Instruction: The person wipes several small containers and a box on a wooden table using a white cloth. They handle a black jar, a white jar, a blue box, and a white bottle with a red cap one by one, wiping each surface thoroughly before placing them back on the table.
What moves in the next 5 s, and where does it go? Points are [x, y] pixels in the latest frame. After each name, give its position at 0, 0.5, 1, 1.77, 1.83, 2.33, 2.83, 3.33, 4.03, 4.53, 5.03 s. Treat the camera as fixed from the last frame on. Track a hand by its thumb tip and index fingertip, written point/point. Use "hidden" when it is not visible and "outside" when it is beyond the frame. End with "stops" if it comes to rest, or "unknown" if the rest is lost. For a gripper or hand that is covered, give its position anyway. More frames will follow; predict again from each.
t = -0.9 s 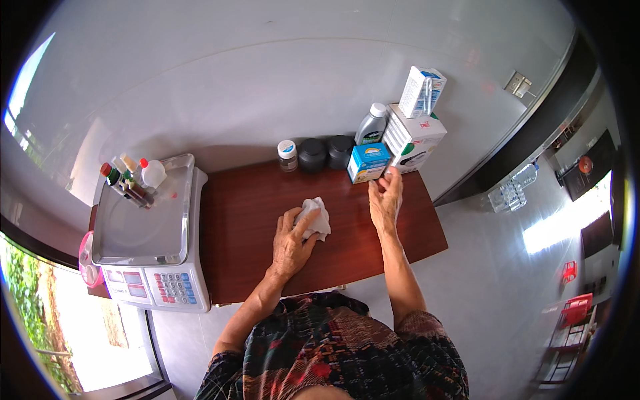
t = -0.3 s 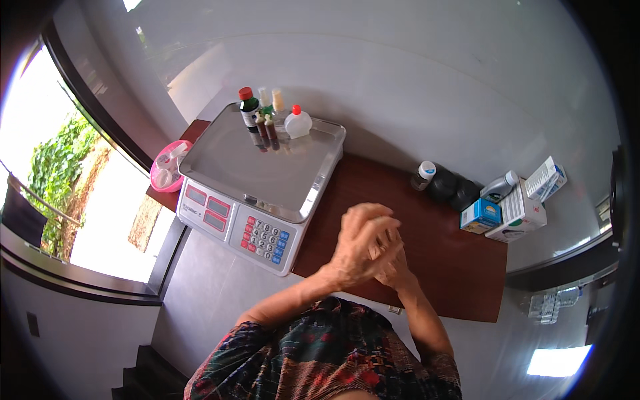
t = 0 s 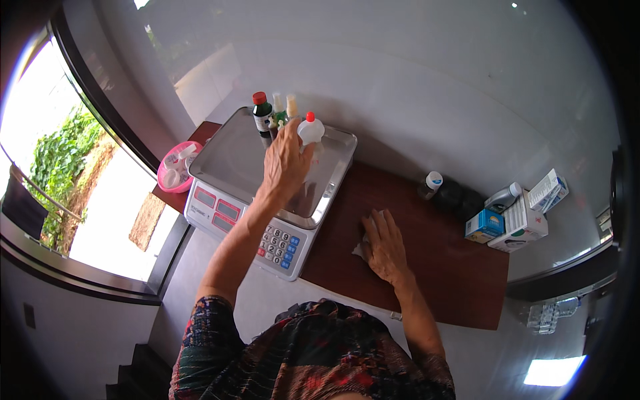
crumpled white cloth: [361, 246] [364, 243] [424, 229] [415, 265] [412, 265] [423, 244] [417, 267] [408, 252] [411, 251] [408, 243] [395, 257]
white bottle with red cap: [311, 130] [312, 132] [380, 199] [398, 254] [396, 255] [411, 261] [393, 259] [395, 277] [397, 244] [392, 246] [393, 238]
left hand: [312, 147]/[300, 122] [311, 138]/[303, 122] [377, 203]/[372, 190] [405, 265]/[401, 240] [404, 264]/[401, 239] [414, 274]/[410, 246] [386, 237]/[398, 242] [397, 252]/[406, 255] [386, 233]/[403, 234] [388, 242]/[401, 242] [381, 231]/[392, 233]
right hand: [368, 243]/[366, 220] [366, 243]/[366, 224] [415, 234]/[439, 211] [412, 263]/[422, 242] [408, 265]/[421, 245] [432, 241]/[423, 232] [403, 268]/[420, 247] [399, 254]/[399, 241] [402, 251]/[412, 232] [402, 247]/[414, 228] [395, 263]/[403, 245]

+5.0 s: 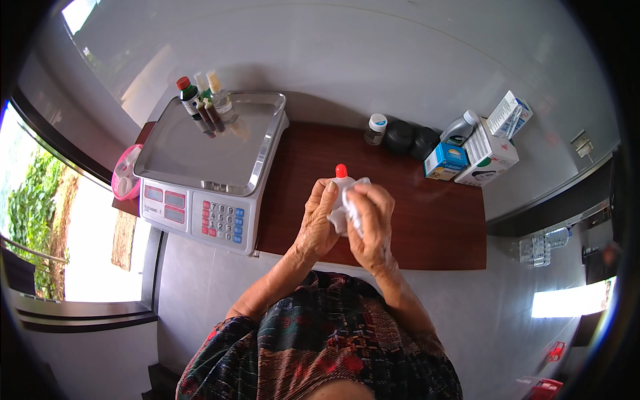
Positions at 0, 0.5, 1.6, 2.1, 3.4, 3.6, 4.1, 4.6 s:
crumpled white cloth: [347, 207] [351, 208] [366, 198] [327, 254] [368, 207] [354, 236] [355, 235] [363, 243]
white bottle with red cap: [342, 188] [337, 189] [337, 197] [327, 195] [348, 212] [345, 206] [343, 197] [347, 212]
left hand: [326, 184]/[340, 183] [319, 178]/[334, 175] [315, 176]/[342, 176] [309, 174]/[337, 175] [363, 225]/[349, 202] [350, 207]/[343, 189] [341, 189]/[344, 189] [354, 213]/[350, 200]
right hand: [349, 214]/[351, 192] [348, 206]/[354, 190] [360, 206]/[365, 177] [332, 253]/[320, 232] [364, 194]/[355, 192] [362, 209]/[347, 206] [360, 223]/[350, 218] [364, 229]/[357, 224]

